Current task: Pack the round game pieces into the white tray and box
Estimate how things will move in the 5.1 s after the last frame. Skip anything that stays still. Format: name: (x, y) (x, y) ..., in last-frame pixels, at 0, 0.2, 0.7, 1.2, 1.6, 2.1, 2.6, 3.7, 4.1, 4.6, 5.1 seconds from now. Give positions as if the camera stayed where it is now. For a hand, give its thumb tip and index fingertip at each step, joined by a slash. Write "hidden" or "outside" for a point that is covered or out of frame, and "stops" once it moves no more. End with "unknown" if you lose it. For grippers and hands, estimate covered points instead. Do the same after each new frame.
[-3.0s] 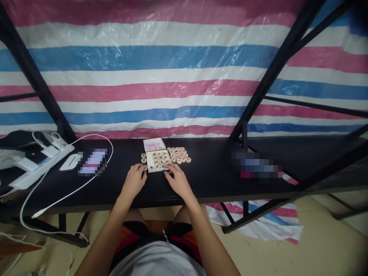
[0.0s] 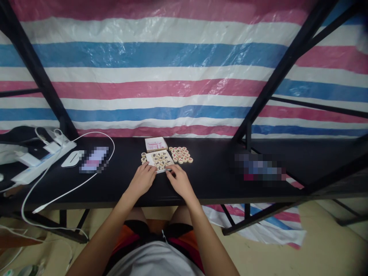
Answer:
round wooden game piece: hidden hidden (153, 166) (149, 167) (145, 168) stops
left hand: (156, 173)/(157, 171) (155, 172)/(157, 172) (154, 172)/(158, 171) (141, 165)/(144, 163) (144, 168)/(146, 169) (147, 169)/(146, 161) (150, 171)/(152, 165) (159, 161)/(161, 160) (159, 160)/(161, 160) (134, 153)/(135, 151) (137, 156)/(138, 155)

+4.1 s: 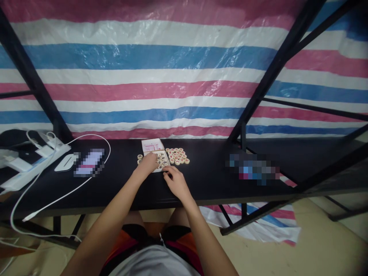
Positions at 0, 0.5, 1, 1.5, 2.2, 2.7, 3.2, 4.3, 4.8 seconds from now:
left hand: (156, 162)/(158, 162) (130, 156)/(131, 154) (133, 159)/(134, 158) (134, 158)/(136, 157) (134, 156)/(134, 157) (135, 158)/(135, 157) (139, 157)/(139, 154) (139, 159)/(137, 162) (141, 163)/(140, 160)

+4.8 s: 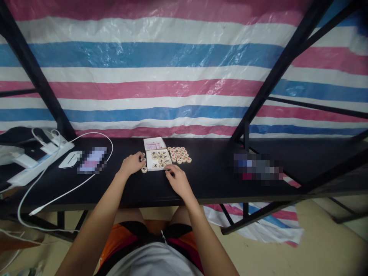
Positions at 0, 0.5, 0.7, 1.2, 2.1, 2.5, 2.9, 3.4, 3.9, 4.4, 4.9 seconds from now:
round wooden game piece: hidden hidden hidden hidden hidden hidden hidden hidden (157, 153) (128, 165) (135, 161)
left hand: (143, 161)/(142, 159) (144, 161)/(144, 160) (144, 160)/(145, 159) (144, 159)/(144, 160) (143, 159)/(146, 158) (146, 158)/(150, 157) (160, 162)/(161, 163) (156, 159)/(158, 159) (157, 157)/(159, 155) (131, 166)/(132, 167) (136, 169)/(139, 163)

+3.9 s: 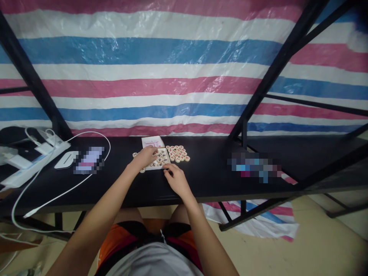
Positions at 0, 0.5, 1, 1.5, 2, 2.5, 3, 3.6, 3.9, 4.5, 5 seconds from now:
round wooden game piece: (156, 153) (126, 165) (133, 161) (135, 159) stops
left hand: (155, 156)/(157, 155) (129, 166)/(130, 167) (134, 169)/(137, 162) (136, 161)/(138, 150) (139, 160)/(144, 153) (143, 159)/(145, 154) (144, 167)/(143, 153) (144, 172)/(142, 154) (143, 171)/(142, 154) (155, 163)/(156, 164) (155, 165)/(155, 166)

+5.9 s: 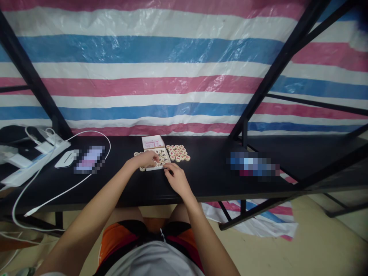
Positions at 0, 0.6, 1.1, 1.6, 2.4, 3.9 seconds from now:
round wooden game piece: (156, 161) (134, 166) (137, 166) stops
left hand: (153, 165)/(158, 164) (136, 164)/(133, 163) (136, 168)/(138, 167) (136, 168)/(139, 167) (136, 170)/(138, 170) (136, 170)/(139, 165)

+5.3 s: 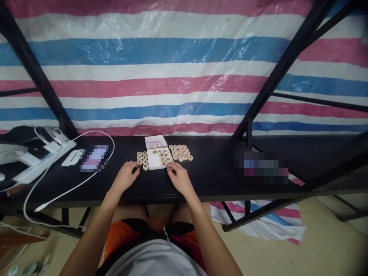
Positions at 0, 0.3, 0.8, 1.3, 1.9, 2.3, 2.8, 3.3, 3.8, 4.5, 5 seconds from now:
round wooden game piece: (155, 152) (155, 152) (157, 151) (157, 150) (139, 172) (139, 170) (139, 168) (140, 166) (139, 166) hidden hidden
left hand: (139, 169)/(142, 167) (144, 164)/(147, 164) (156, 153)/(157, 152) (157, 152)/(159, 151) (140, 174)/(141, 175) (138, 173)/(141, 172) (139, 173)/(142, 170) (142, 173)/(145, 168) (165, 163)/(163, 165) (166, 163)/(165, 162) (168, 164)/(168, 164)

